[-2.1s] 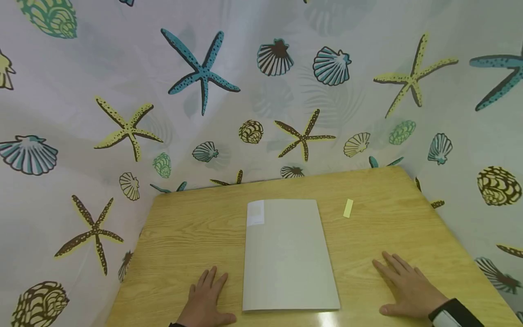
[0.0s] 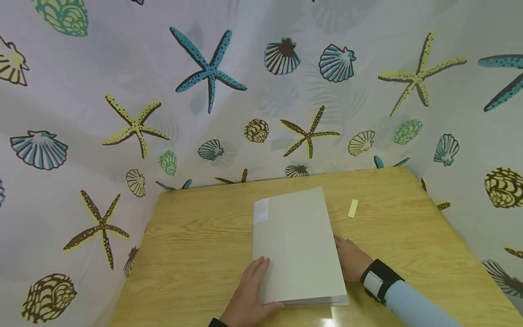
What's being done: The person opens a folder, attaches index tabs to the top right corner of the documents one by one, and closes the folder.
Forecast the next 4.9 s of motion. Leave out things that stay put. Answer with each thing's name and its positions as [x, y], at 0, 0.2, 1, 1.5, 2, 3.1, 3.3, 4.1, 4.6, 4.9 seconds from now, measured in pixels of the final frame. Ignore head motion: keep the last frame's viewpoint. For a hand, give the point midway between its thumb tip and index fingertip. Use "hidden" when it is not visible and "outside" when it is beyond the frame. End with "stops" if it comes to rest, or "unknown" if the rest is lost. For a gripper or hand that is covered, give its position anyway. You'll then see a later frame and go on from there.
beige folder: [296, 248] [294, 247] [265, 249] [260, 251] [262, 252] [258, 249] stops
left hand: [276, 274] [276, 272] [249, 281] [197, 277] [235, 273] [286, 270] [285, 268] [291, 261] [288, 259] [286, 258]
right hand: [321, 250] [320, 248] [323, 244] [323, 246] [323, 247] [323, 247] [324, 246] [350, 216] [349, 216] [347, 210]

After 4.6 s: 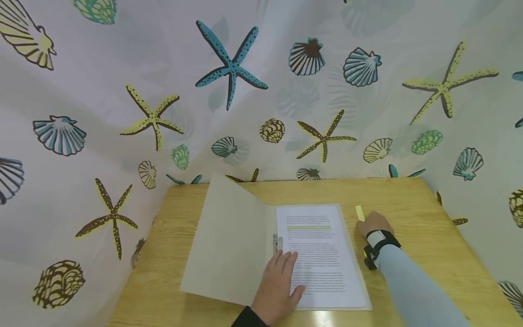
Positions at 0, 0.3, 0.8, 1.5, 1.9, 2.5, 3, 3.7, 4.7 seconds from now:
yellow index tab pad: [360, 213] [360, 212] [316, 258] [308, 273] [307, 273] [305, 276] [307, 275] [314, 272] [315, 256]
left hand: [299, 264] [297, 262] [299, 262] [302, 266] [303, 269] [308, 271] [309, 271] [307, 268] [299, 270]
right hand: [361, 224] [359, 217] [322, 256] [314, 271] [318, 267] [313, 270] [313, 262] [308, 266] [317, 255]

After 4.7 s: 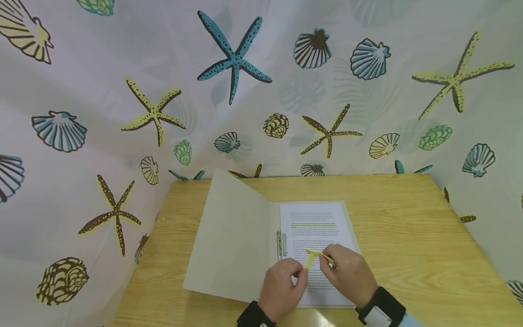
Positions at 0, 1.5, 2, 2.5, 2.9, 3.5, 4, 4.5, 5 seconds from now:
yellow index tab pad: [320, 255] [364, 240] [368, 240] [369, 242] stops
left hand: [304, 268] [296, 266] [296, 267] [297, 268] [305, 262] [312, 255] [312, 260] stops
right hand: [322, 253] [366, 236] [373, 239] unknown

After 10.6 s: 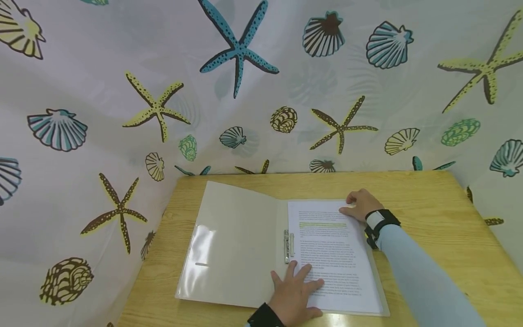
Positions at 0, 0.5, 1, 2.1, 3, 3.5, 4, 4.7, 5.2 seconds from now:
right hand: [341, 205] [342, 204] [342, 205] [344, 204] [344, 206] [346, 206] [355, 217] [357, 247] [352, 253]

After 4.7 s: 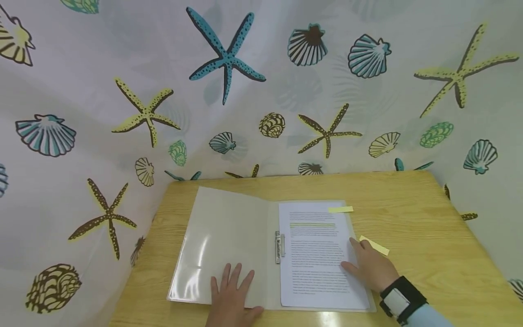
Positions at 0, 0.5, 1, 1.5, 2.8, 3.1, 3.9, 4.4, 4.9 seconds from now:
single yellow index tab: [341, 209] [341, 209] [341, 209] [341, 209] [288, 192] [265, 203] [270, 198] [246, 198] [235, 202]
printed page with yellow highlight: [320, 252] [320, 252] [320, 252] [320, 252] [300, 248] [290, 250] [290, 249] [270, 248] [262, 251]
left hand: [261, 283] [258, 282] [258, 283] [258, 283] [288, 267] [289, 271] [280, 267] [256, 266] [249, 271]
right hand: [344, 247] [339, 254] [338, 254] [340, 252] [305, 257] [302, 263] [304, 262] [327, 262] [333, 267]

